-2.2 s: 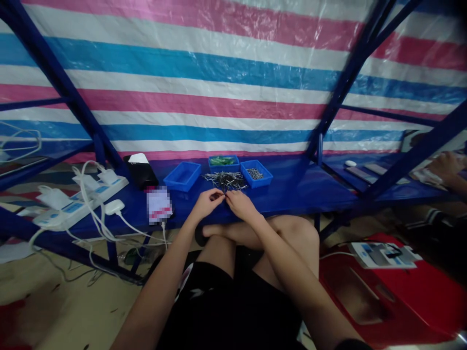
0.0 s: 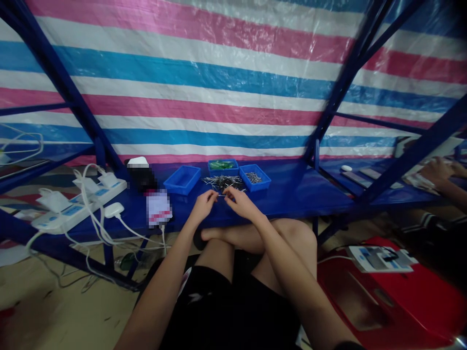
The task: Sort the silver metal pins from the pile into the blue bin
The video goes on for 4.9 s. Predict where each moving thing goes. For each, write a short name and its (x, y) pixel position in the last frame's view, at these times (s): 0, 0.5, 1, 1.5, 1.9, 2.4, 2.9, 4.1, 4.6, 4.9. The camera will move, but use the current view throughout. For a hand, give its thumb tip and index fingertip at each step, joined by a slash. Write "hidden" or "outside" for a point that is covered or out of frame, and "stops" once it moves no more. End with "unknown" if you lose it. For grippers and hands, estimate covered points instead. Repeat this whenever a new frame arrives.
left hand: (218, 194)/(218, 199) (217, 193)/(217, 191) (208, 186)/(206, 184) (203, 185)/(203, 185) (222, 197)/(224, 198) stops
right hand: (227, 199)/(222, 195) (238, 190)/(246, 172) (228, 205)/(227, 198) (228, 203)/(227, 196) (230, 199)/(229, 200) (228, 199)/(229, 202) (229, 200)/(227, 196) (228, 195)/(228, 198) (227, 198)/(226, 199) (229, 194)/(227, 191)

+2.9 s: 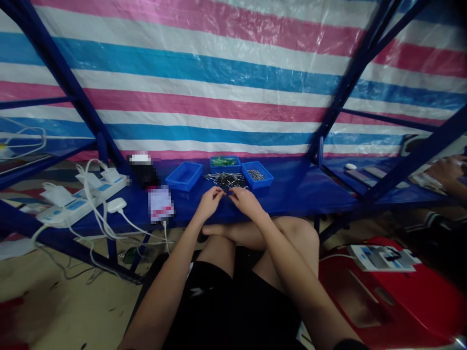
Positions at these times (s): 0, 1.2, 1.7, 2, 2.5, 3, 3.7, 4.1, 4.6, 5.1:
left hand: (223, 193)/(225, 193) (224, 194)/(225, 194) (225, 194)/(225, 194) (225, 194)/(225, 195) (224, 193)/(223, 193) (224, 192)/(224, 193) (222, 191)/(223, 193) (220, 190)/(221, 195) (216, 190)/(217, 189) (205, 179)/(208, 179)
right hand: (230, 197)/(228, 193) (229, 192)/(229, 194) (228, 194)/(227, 196) (230, 191)/(228, 187) (228, 193)/(227, 192) (226, 196)/(225, 198) (231, 191)/(231, 194) (229, 195)/(227, 196) (235, 189)/(239, 176) (231, 200)/(229, 194)

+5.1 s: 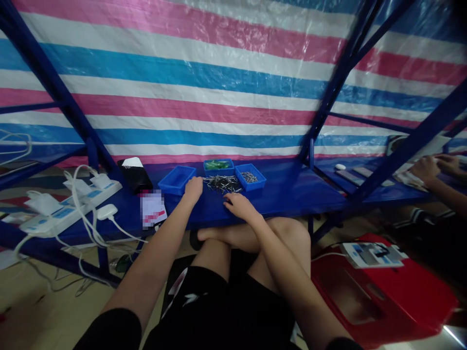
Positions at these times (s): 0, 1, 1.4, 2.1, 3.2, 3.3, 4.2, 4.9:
left hand: (199, 183)/(203, 182) (222, 199)/(222, 197) (220, 196)/(219, 196) (222, 201)/(222, 198) (221, 198)/(221, 198) (220, 197)/(220, 196) (217, 196)/(217, 195) (219, 195)/(220, 198)
right hand: (225, 203)/(223, 197) (225, 198)/(223, 200) (225, 197)/(224, 192) (225, 198)/(221, 196) (223, 195)/(222, 196) (224, 193)/(223, 195) (222, 201)/(219, 199) (226, 194)/(224, 195)

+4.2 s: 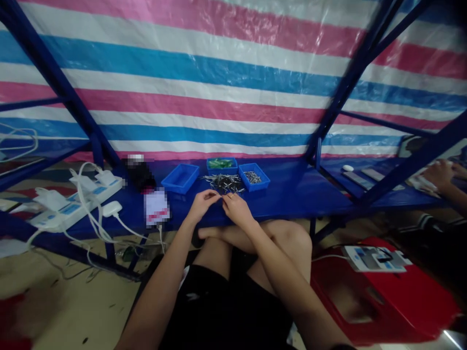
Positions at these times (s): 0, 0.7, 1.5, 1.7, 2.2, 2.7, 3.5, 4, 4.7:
left hand: (219, 198)/(219, 196) (221, 197)/(222, 199) (217, 194)/(217, 191) (213, 193)/(214, 190) (202, 181)/(204, 182) (208, 185)/(209, 184) (221, 194)/(221, 191) (224, 197)/(227, 196) (227, 199)/(229, 198)
right hand: (224, 203)/(221, 200) (228, 196)/(226, 196) (238, 186)/(240, 177) (229, 200)/(228, 191) (224, 207)/(222, 202) (224, 206)/(223, 200) (225, 197)/(224, 196) (226, 197)/(227, 197) (227, 201)/(227, 200)

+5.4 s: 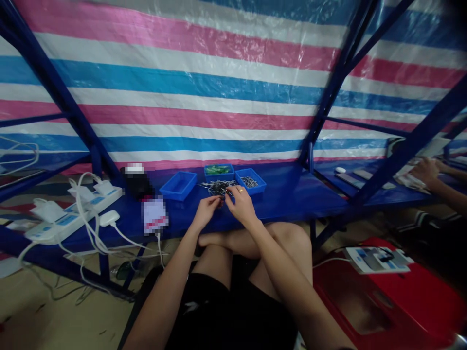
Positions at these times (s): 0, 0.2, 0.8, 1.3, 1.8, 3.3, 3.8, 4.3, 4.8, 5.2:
empty blue plastic bin: (178, 186) (178, 186) (178, 186) (178, 186) (178, 186) (178, 186) (178, 186) (182, 184) stops
left hand: (221, 199)/(223, 197) (221, 200)/(222, 197) (221, 199)/(223, 198) (221, 199)/(222, 196) (222, 203)/(222, 201) (199, 186)/(198, 181) (202, 190)/(199, 190) (182, 178)/(176, 178) (187, 187)/(181, 184) (203, 183)/(203, 181)
right hand: (227, 197)/(225, 191) (227, 198)/(225, 198) (225, 202)/(225, 201) (225, 200)/(224, 201) (223, 199)/(223, 200) (229, 205)/(230, 203) stops

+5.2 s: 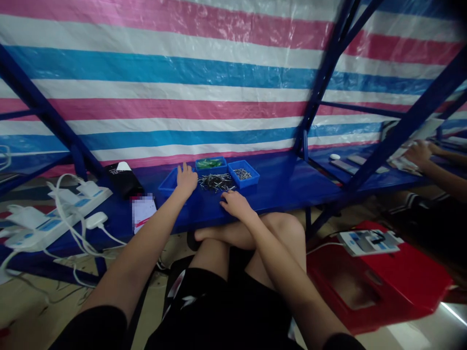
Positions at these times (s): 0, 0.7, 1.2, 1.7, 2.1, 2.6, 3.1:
left hand: (194, 180)/(195, 177) (195, 181)/(193, 178) (214, 198)/(217, 198) (216, 197)/(216, 196) (216, 200)/(216, 199) (212, 196)/(211, 195) (214, 198)/(213, 196)
right hand: (222, 204)/(222, 199) (222, 204)/(222, 200) (221, 195)/(219, 195) (218, 198)/(217, 199) (217, 194)/(216, 193) (219, 199)/(219, 199) (216, 199)/(214, 200)

